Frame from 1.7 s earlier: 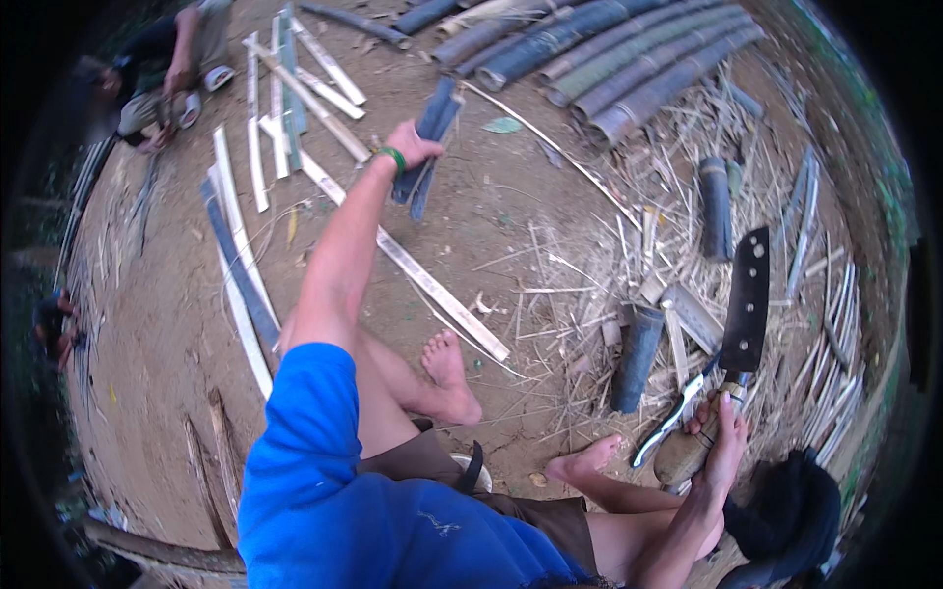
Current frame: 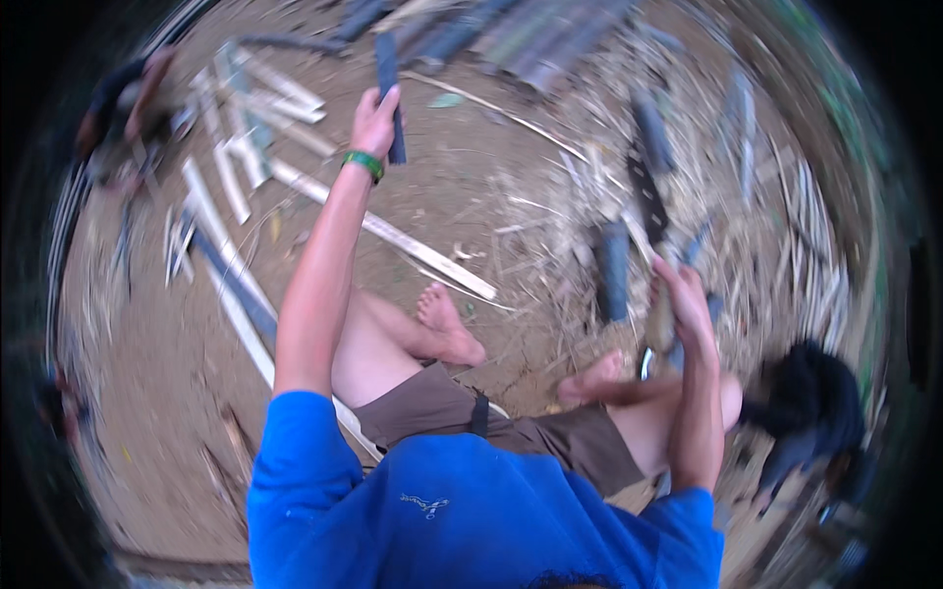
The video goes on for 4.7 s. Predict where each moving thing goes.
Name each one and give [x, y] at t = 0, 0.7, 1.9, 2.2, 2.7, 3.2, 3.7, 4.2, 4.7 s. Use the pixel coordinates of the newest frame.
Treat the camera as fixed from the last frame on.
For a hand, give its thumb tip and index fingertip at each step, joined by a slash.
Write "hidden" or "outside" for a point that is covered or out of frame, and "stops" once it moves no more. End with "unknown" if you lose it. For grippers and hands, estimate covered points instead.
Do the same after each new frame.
short dark bamboo strip: [390, 97] [553, 265] [519, 238] [494, 243] [471, 223] [465, 182] [503, 229] [513, 232] [511, 223]
wooden-handled knife with holes in blade: [654, 236] [705, 290] [649, 289] stops
dark bamboo tube: [613, 271] [613, 271] [591, 264] [565, 251] [555, 240] [525, 233] [513, 228] stops
left hand: [397, 84]/[400, 97] [557, 269]/[552, 262] [518, 238]/[518, 235] [491, 240]/[497, 238] [467, 216]/[475, 218] [463, 199]/[456, 187] [506, 239]/[512, 221] [513, 247]/[515, 223] [521, 242]/[525, 213]
right hand: [653, 257]/[654, 266] [672, 341]/[676, 338] [579, 282]/[577, 271] [553, 260]/[543, 256] [571, 227]/[547, 226] [500, 213]/[505, 227] [533, 240]/[544, 221] stops

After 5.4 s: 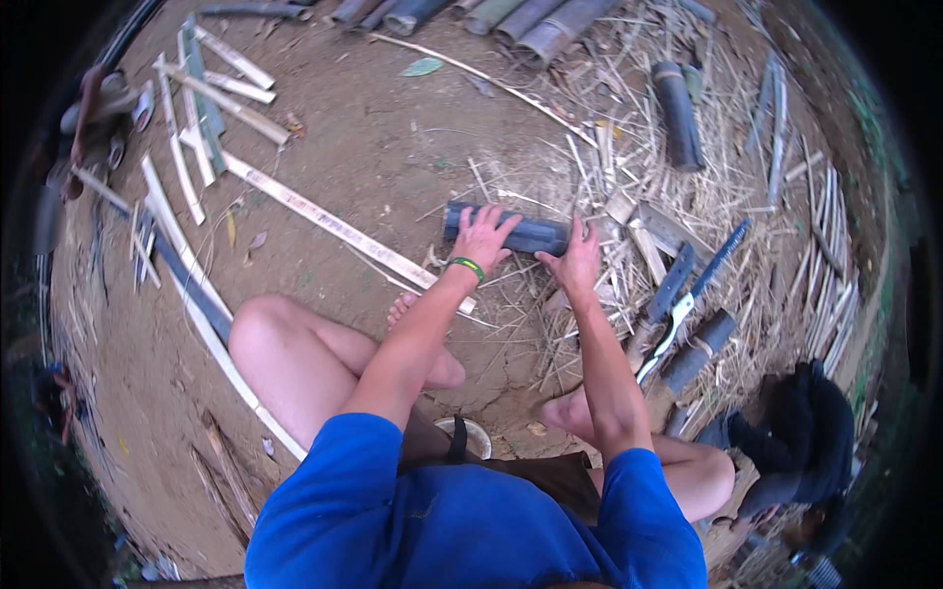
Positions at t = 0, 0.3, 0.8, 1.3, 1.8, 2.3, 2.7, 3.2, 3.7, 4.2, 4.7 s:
short dark bamboo strip: [510, 228] [493, 214] [479, 206] stops
dark bamboo tube: [511, 231] [498, 217] [485, 208] stops
hand saw with black and white handle: [685, 303] [685, 303] [685, 303] [685, 303] [685, 303] [685, 303] [700, 308] [547, 277] [543, 261] [542, 246] [547, 275]
left hand: [508, 251]/[519, 215] [496, 237]/[501, 200] [487, 227]/[488, 186] [490, 227]/[491, 187] [490, 228]/[489, 186] [477, 228]/[486, 183] [484, 226]/[493, 182] stops
right hand: [546, 252]/[578, 213] [540, 234]/[566, 199] [534, 224]/[554, 190] [541, 225]/[555, 193] [539, 223]/[554, 192] [636, 256]/[655, 252] [677, 322]/[697, 317] [539, 301]/[550, 300] [536, 281]/[547, 282] [536, 264]/[547, 269] [539, 287]/[550, 286]

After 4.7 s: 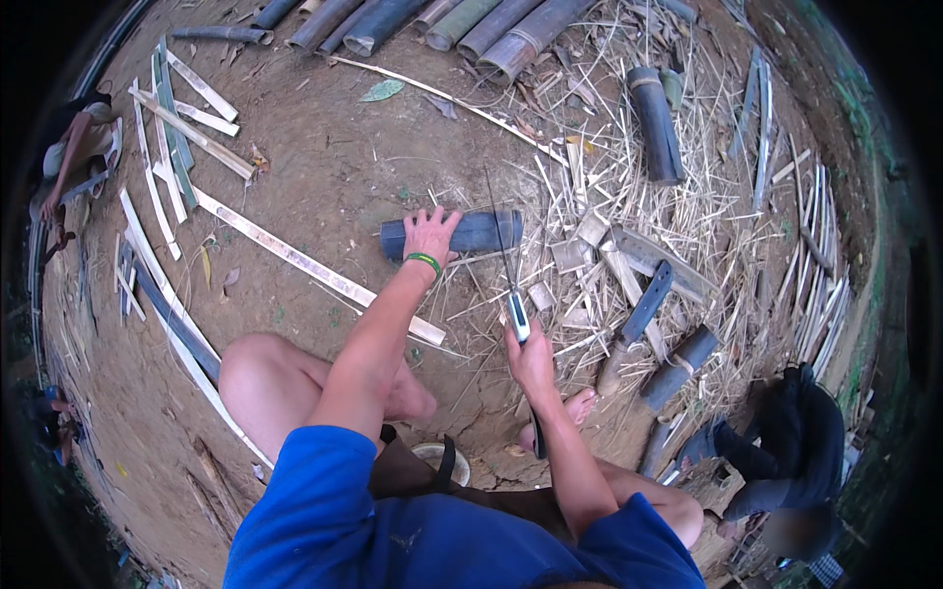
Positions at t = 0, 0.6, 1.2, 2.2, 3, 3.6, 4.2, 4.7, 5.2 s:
short dark bamboo strip: [445, 233] [459, 230] [451, 231] [408, 186] stops
hand saw with black and white handle: [516, 305] [514, 251] [508, 256] [518, 284] [512, 316] [512, 268] [513, 271] [515, 270] [522, 341]
left hand: [453, 257]/[459, 212] [463, 252]/[471, 207] [466, 252]/[470, 211] [475, 263]/[472, 219] [475, 263]/[470, 224] [479, 261]/[474, 223] [485, 266]/[479, 224] [482, 261]/[477, 219] [478, 257]/[472, 219]
right hand: [507, 318]/[519, 315] [505, 270]/[515, 274] [499, 276]/[509, 282] [509, 292]/[520, 285] [504, 322]/[513, 320] [503, 282]/[513, 286] [504, 282]/[514, 288] [507, 283]/[514, 290] [514, 329]/[521, 330]

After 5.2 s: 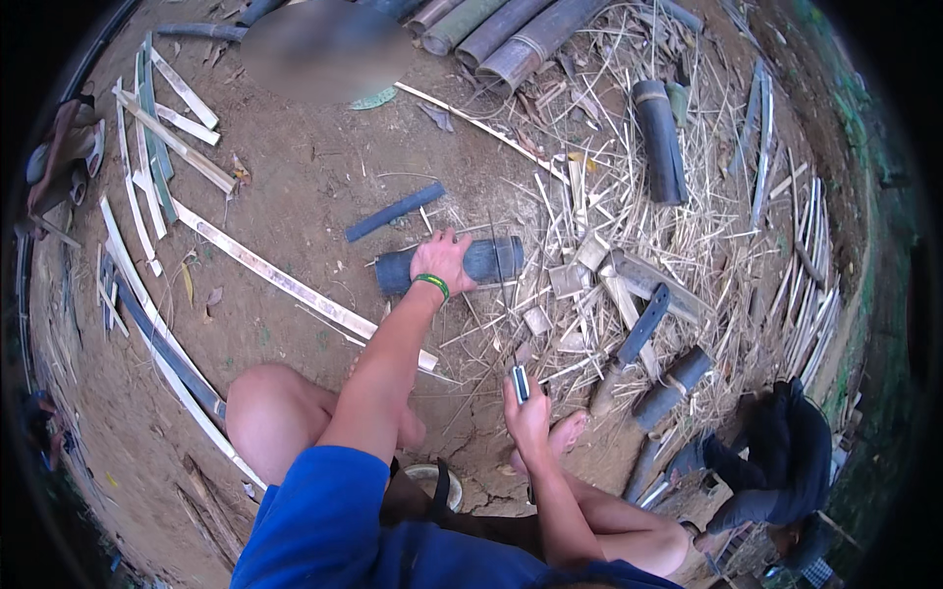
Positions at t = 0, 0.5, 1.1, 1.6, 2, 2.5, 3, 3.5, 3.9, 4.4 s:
hand saw with black and white handle: [517, 373] [510, 294] [516, 374] [507, 274] [510, 279] [516, 362] [507, 284] [525, 330] [529, 344] [520, 316]
right hand: [509, 359]/[516, 359] [504, 312]/[512, 319] [504, 367]/[509, 366] [499, 293]/[507, 298] [501, 305]/[511, 313] [505, 355]/[510, 354] [494, 290]/[505, 292] [519, 334]/[528, 327] [523, 349]/[531, 345] [512, 323]/[521, 322]

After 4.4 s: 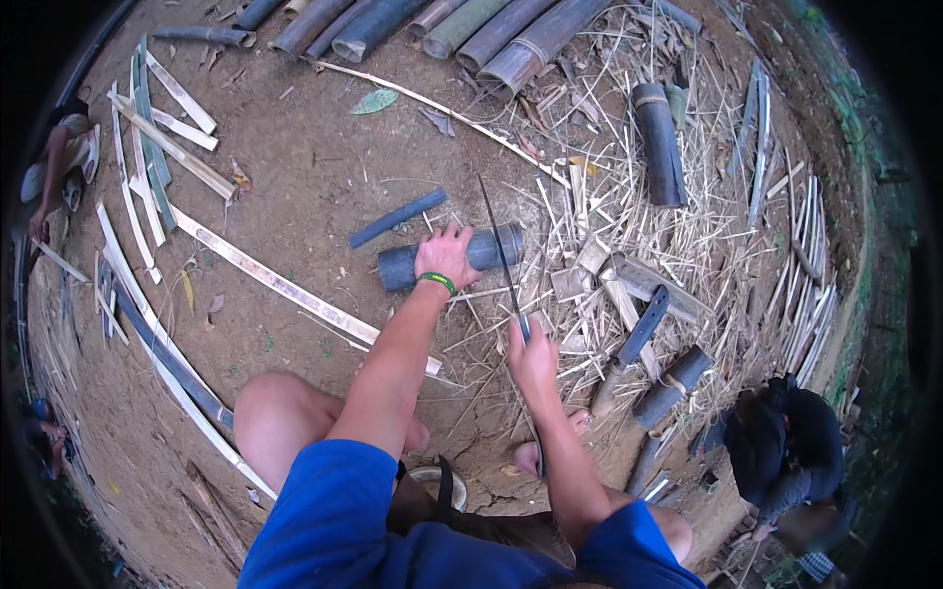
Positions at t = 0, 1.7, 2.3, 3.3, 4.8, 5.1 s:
hand saw with black and white handle: [523, 320] [523, 306] [529, 341] [534, 348] [523, 327] [528, 346]

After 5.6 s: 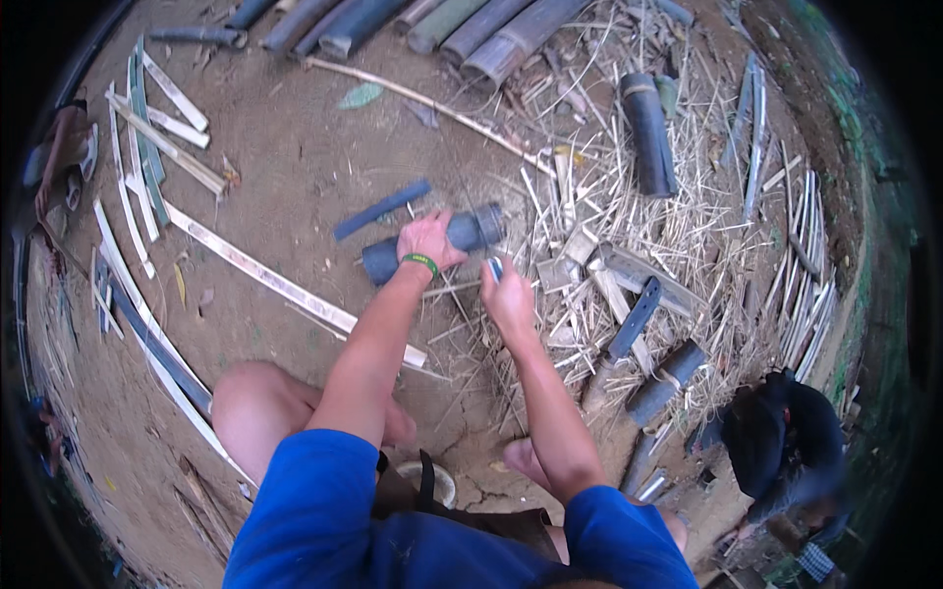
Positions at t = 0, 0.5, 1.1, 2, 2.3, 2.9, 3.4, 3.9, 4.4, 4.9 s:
dark bamboo tube: [432, 244] [430, 260] [437, 265] [441, 270] [442, 270] [434, 272] [440, 269] [430, 266] [430, 271] [443, 266]
hand saw with black and white handle: [494, 264] [528, 321] [508, 337] [494, 280] [499, 298] [508, 363] [494, 286] [489, 308] [499, 345] [498, 284]
left hand: [463, 260]/[448, 221] [460, 279]/[446, 231] [463, 285]/[454, 244] [467, 286]/[459, 248] [465, 290]/[459, 251] [464, 286]/[455, 245] [466, 287]/[461, 247] [463, 286]/[452, 243] [457, 285]/[451, 242] [468, 285]/[459, 246]
right hand: [486, 272]/[500, 272] [518, 322]/[524, 319] [502, 341]/[513, 327] [490, 301]/[502, 299] [489, 312]/[503, 311] [495, 341]/[504, 339] [490, 299]/[500, 308] [484, 306]/[494, 309] [489, 338]/[502, 331] [492, 298]/[502, 302]

